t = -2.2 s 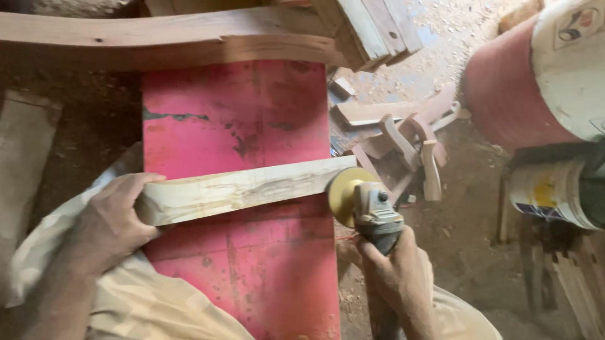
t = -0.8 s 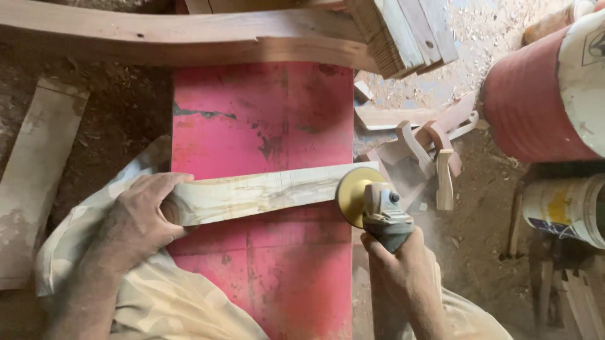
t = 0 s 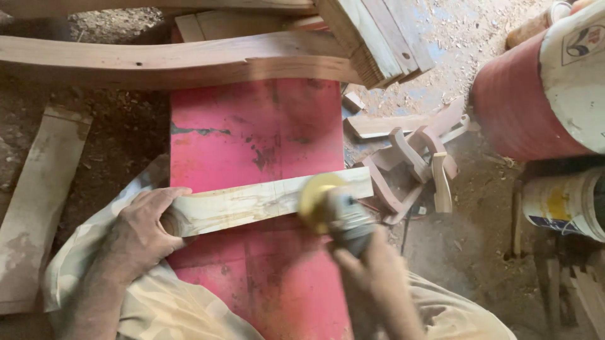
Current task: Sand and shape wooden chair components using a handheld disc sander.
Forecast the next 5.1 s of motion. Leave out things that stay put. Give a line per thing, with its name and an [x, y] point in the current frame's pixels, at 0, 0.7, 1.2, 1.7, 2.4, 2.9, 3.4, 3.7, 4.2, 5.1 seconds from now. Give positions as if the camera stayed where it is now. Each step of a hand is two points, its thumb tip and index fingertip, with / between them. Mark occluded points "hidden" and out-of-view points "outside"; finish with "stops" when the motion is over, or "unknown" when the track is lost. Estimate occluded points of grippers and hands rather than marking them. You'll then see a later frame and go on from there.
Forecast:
handheld disc sander with yellow pad: [348, 225] [339, 239] [402, 243] [384, 246] [359, 244] [288, 243] [282, 244] [315, 233] [279, 253] [357, 248]
right hand: [333, 249]/[366, 241] [334, 263]/[364, 250] [382, 258]/[412, 257] [364, 268]/[394, 263] [344, 270]/[373, 260] [277, 282]/[310, 255] [283, 274]/[315, 245] [297, 262]/[329, 239] [265, 288]/[294, 251] [338, 272]/[370, 263]

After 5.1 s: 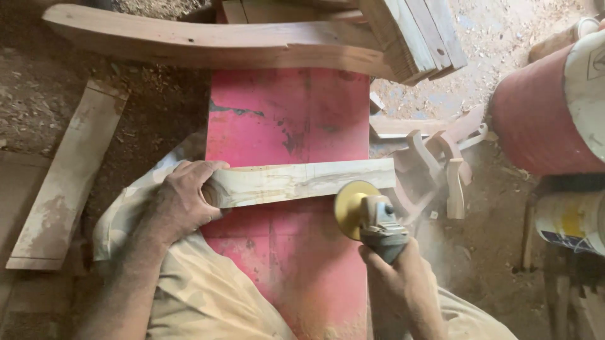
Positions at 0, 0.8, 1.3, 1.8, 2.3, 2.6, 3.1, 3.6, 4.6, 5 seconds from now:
handheld disc sander with yellow pad: [381, 232] [343, 234] [378, 225] [369, 208] [327, 228] [448, 233] [470, 279] [488, 306] [449, 276] [429, 252]
pale curved wooden chair piece: [302, 181] [306, 182] [305, 182] [304, 182] [302, 179] [305, 184] [329, 177] [376, 147] [316, 177] [312, 178]
left hand: [217, 205]/[224, 164] [220, 210]/[227, 167] [217, 210]/[226, 166] [216, 210]/[226, 167] [214, 210]/[224, 167] [222, 207]/[224, 165] [349, 256]/[382, 207] [360, 187]/[344, 150] [269, 197]/[275, 153] [260, 196]/[272, 154]
right hand: [362, 253]/[392, 248] [338, 259]/[365, 244] [359, 244]/[390, 236] [351, 234]/[382, 222] [315, 255]/[342, 237] [427, 238]/[444, 245] [476, 283]/[451, 276] [496, 305]/[474, 293] [453, 281]/[436, 272] [426, 259]/[417, 261]

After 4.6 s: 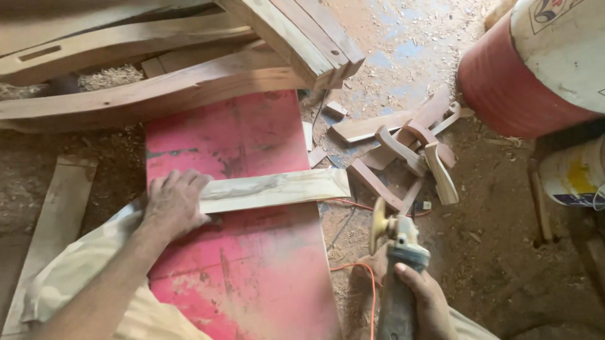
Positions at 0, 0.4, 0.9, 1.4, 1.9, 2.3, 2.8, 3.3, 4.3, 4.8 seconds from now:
handheld disc sander with yellow pad: [405, 262] [380, 241] [307, 247] [364, 231] [328, 225] [310, 223] [351, 216] [334, 212] [412, 242] [426, 254]
pale curved wooden chair piece: [257, 192] [254, 193] [251, 194] [247, 195] [247, 194] [245, 195] [240, 195] [242, 197] [248, 192] [248, 192]
left hand: [211, 221]/[208, 178] [202, 222]/[205, 180] [204, 223]/[205, 179] [206, 223]/[205, 180] [203, 222]/[204, 180] [200, 221]/[203, 181] [200, 225]/[201, 182] [199, 225]/[202, 184] [242, 242]/[247, 185] [297, 233]/[306, 191]
right hand: [405, 266]/[394, 260] [375, 249]/[374, 253] [298, 272]/[331, 243] [350, 244]/[354, 241] [305, 254]/[333, 228] [297, 242]/[325, 232] [335, 229]/[351, 229] [319, 235]/[348, 224] [411, 242]/[393, 251] [433, 259]/[412, 258]

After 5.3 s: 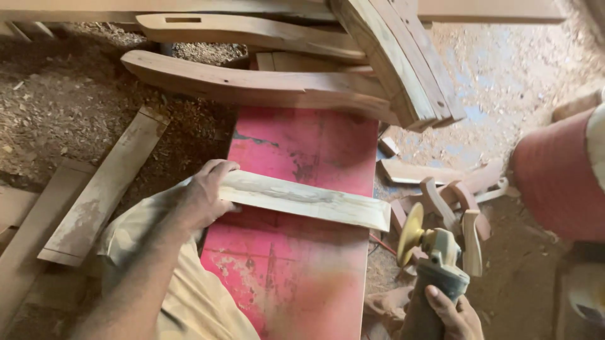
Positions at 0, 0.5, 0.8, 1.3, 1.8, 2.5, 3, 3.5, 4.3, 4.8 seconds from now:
handheld disc sander with yellow pad: [439, 274] [354, 238] [302, 223] [261, 213] [253, 218] [298, 223] [345, 231] [330, 224] [255, 212] [337, 222]
pale curved wooden chair piece: [302, 201] [250, 193] [239, 193] [225, 189] [227, 192] [239, 192] [247, 196] stops
left hand: [236, 209]/[235, 166] [164, 167]/[179, 154] [141, 166]/[166, 166] [135, 166]/[155, 167] [137, 167]/[157, 168] [133, 167]/[157, 169] [133, 166]/[159, 168] [132, 169]/[159, 169] stops
right hand: [436, 290]/[428, 275] [344, 271]/[361, 235] [285, 255]/[310, 212] [247, 253]/[275, 199] [239, 258]/[270, 207] [284, 257]/[312, 217] [328, 262]/[365, 226] [315, 255]/[351, 226] [237, 249]/[271, 215] [318, 253]/[356, 224]

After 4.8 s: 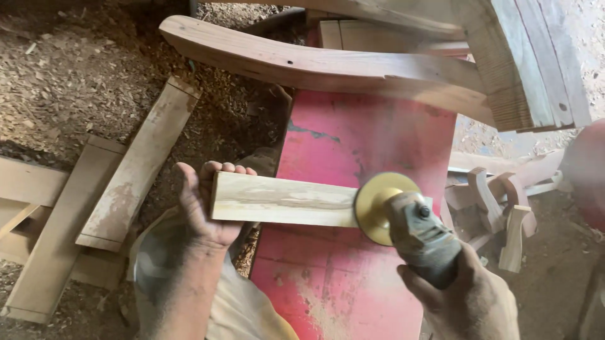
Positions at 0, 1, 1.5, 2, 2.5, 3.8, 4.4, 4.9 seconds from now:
handheld disc sander with yellow pad: [423, 237] [290, 245] [373, 261] [417, 271] [439, 261] [526, 297] [516, 325] [499, 329]
pale curved wooden chair piece: [321, 205] [324, 207] [322, 205] [322, 206] [320, 204] [317, 188] [380, 184] [408, 187]
left hand: [177, 165]/[213, 167] [181, 167]/[215, 170] [177, 164]/[213, 169] [177, 166]/[214, 171] [175, 165]/[211, 168] [183, 147]/[225, 145] [386, 200]/[401, 183] [415, 208]/[421, 192]
right hand: [403, 273]/[442, 239] [290, 295]/[320, 233] [360, 303]/[388, 255] [403, 312]/[436, 268] [424, 305]/[438, 268] [516, 315]/[513, 304] [532, 339]/[498, 324] [524, 335]/[502, 305]

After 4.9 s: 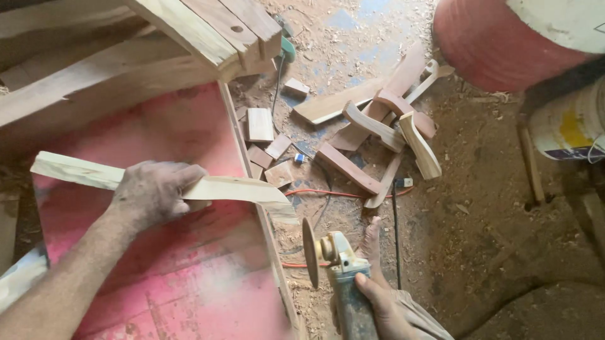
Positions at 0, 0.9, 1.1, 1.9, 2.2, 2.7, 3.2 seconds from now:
handheld disc sander with yellow pad: [347, 275] [338, 269] [355, 251] [336, 242] [332, 239] [327, 236] [263, 232]
pale curved wooden chair piece: [170, 184] [189, 225] [143, 213] [160, 205] [164, 207] [161, 208] [140, 210]
left hand: [201, 199]/[195, 180] [202, 238]/[198, 234] [166, 227]/[172, 220] [110, 238]/[114, 177] [110, 240]/[113, 187] [102, 240]/[112, 185] [94, 236]/[108, 182]
right hand: [358, 272]/[360, 243] [349, 268]/[337, 273] [364, 262]/[345, 249] [330, 258]/[332, 243] [328, 252]/[328, 237] [320, 260]/[327, 233] [256, 267]/[282, 214]

